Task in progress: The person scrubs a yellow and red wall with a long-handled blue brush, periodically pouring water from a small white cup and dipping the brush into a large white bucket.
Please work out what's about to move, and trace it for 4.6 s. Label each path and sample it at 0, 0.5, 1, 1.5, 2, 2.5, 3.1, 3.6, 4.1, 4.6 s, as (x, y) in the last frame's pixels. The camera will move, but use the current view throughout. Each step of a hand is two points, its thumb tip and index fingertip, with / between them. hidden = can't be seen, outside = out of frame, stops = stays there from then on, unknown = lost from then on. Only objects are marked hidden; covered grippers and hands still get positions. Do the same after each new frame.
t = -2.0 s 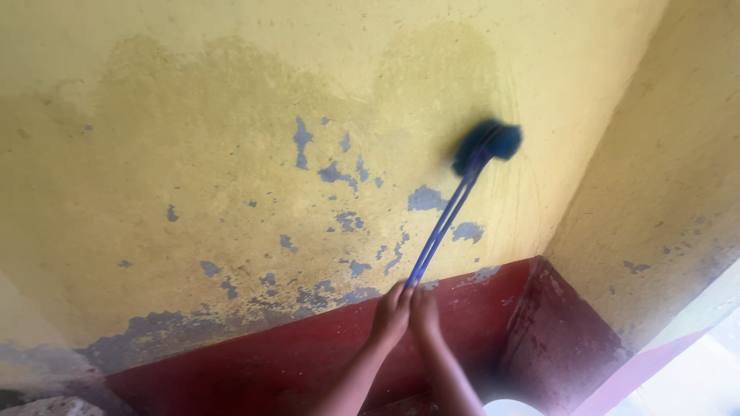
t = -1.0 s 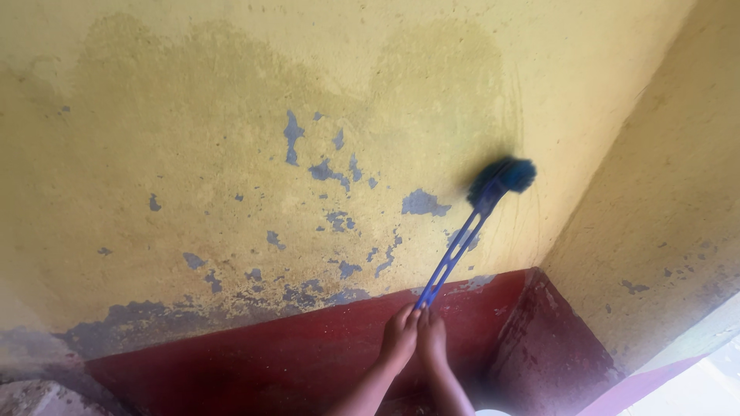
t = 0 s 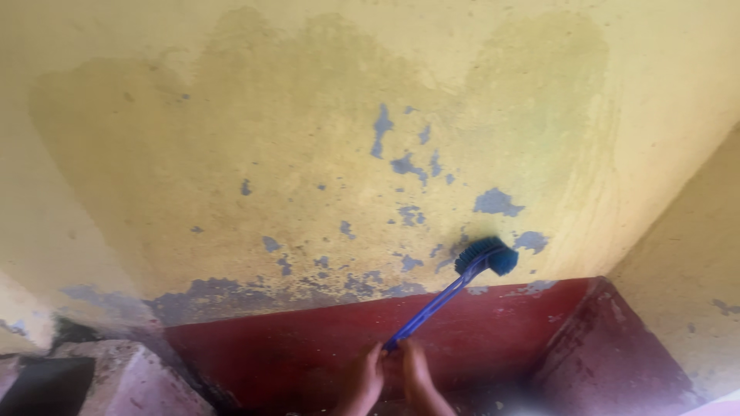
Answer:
long-handled blue scrub brush: (451, 290) (328, 293) (346, 281) (315, 296) (392, 292) (415, 300) (425, 318) (421, 314) (436, 289) (459, 278)
left hand: (378, 356)/(380, 349) (242, 352)/(247, 341) (260, 324)/(265, 326) (225, 344)/(230, 338) (307, 334)/(313, 333) (334, 337)/(336, 337) (348, 348)/(349, 347) (345, 343)/(346, 339) (354, 327)/(354, 324) (377, 315)/(377, 314)
right hand: (403, 338)/(392, 340) (287, 321)/(283, 324) (312, 297)/(305, 306) (272, 320)/(270, 326) (353, 312)/(347, 319) (374, 319)/(373, 320) (387, 327)/(380, 330) (386, 319)/(380, 323) (395, 305)/(392, 305) (418, 294)/(412, 297)

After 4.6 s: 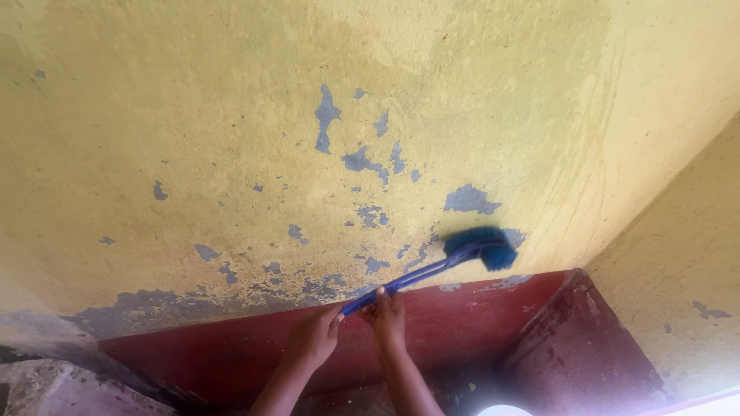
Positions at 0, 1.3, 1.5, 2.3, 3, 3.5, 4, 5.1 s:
long-handled blue scrub brush: (424, 273) (444, 289) (436, 301) (446, 280) (422, 285) (422, 265) (409, 262) (371, 251)
left hand: (338, 318)/(338, 315) (367, 315)/(370, 310) (365, 322)/(365, 319) (359, 315)/(362, 313) (340, 322)/(341, 320) (335, 315)/(337, 314) (318, 318)/(322, 310) (290, 325)/(291, 334)
right hand: (381, 292)/(375, 295) (409, 296)/(402, 302) (406, 302)/(399, 308) (406, 292)/(398, 297) (383, 294)/(376, 303) (381, 282)/(374, 291) (363, 286)/(360, 291) (320, 288)/(321, 293)

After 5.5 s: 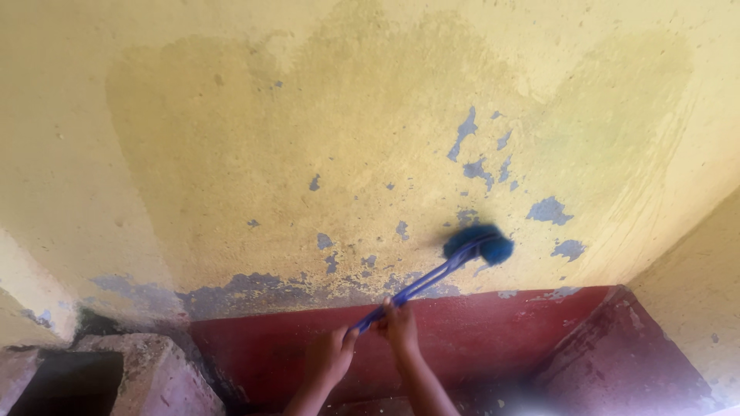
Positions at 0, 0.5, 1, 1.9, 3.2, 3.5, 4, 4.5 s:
long-handled blue scrub brush: (430, 277) (385, 276) (401, 262) (407, 251) (327, 276) (365, 207) (320, 276) (316, 280)
left hand: (356, 330)/(352, 342) (309, 357)/(307, 362) (324, 336)/(325, 347) (336, 333)/(338, 337) (292, 347)/(297, 347) (300, 310)/(308, 317) (282, 349)/(290, 362) (288, 355)/(295, 364)
right hand: (387, 299)/(383, 305) (335, 315)/(339, 317) (354, 295)/(359, 299) (364, 291)/(370, 292) (297, 325)/(309, 322) (320, 264)/(332, 263) (293, 329)/(306, 322) (290, 332)/(306, 326)

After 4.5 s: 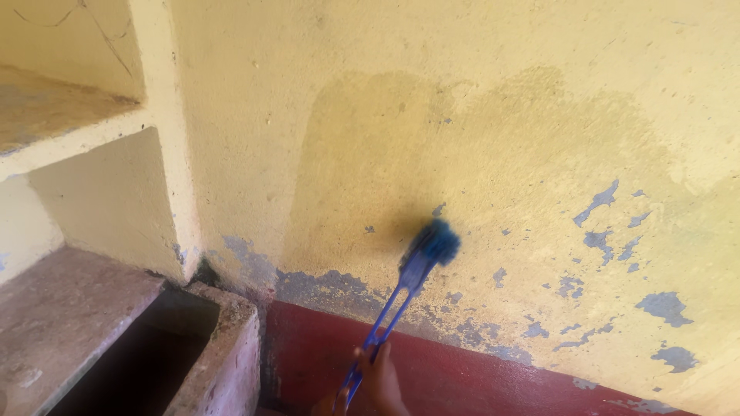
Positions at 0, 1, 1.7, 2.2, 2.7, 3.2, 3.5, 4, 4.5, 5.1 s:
long-handled blue scrub brush: (394, 307) (447, 249) (423, 229) (388, 251) (376, 294) (368, 269) (372, 229) (408, 229) (504, 245) (478, 254)
left hand: (350, 369)/(351, 381) (366, 324)/(365, 339) (361, 321)/(366, 338) (350, 340)/(356, 359) (350, 366)/(356, 374) (350, 351)/(358, 371) (369, 326)/(379, 342) (423, 277)/(401, 262) (536, 280)/(495, 265) (509, 271)/(456, 259)
right hand: (361, 347)/(375, 347) (393, 292)/(404, 291) (378, 283)/(393, 280) (360, 309)/(374, 299) (352, 339)/(369, 329) (350, 316)/(362, 309) (362, 287)/(367, 281) (424, 277)/(422, 273) (535, 303)/(536, 293) (533, 330)/(535, 328)

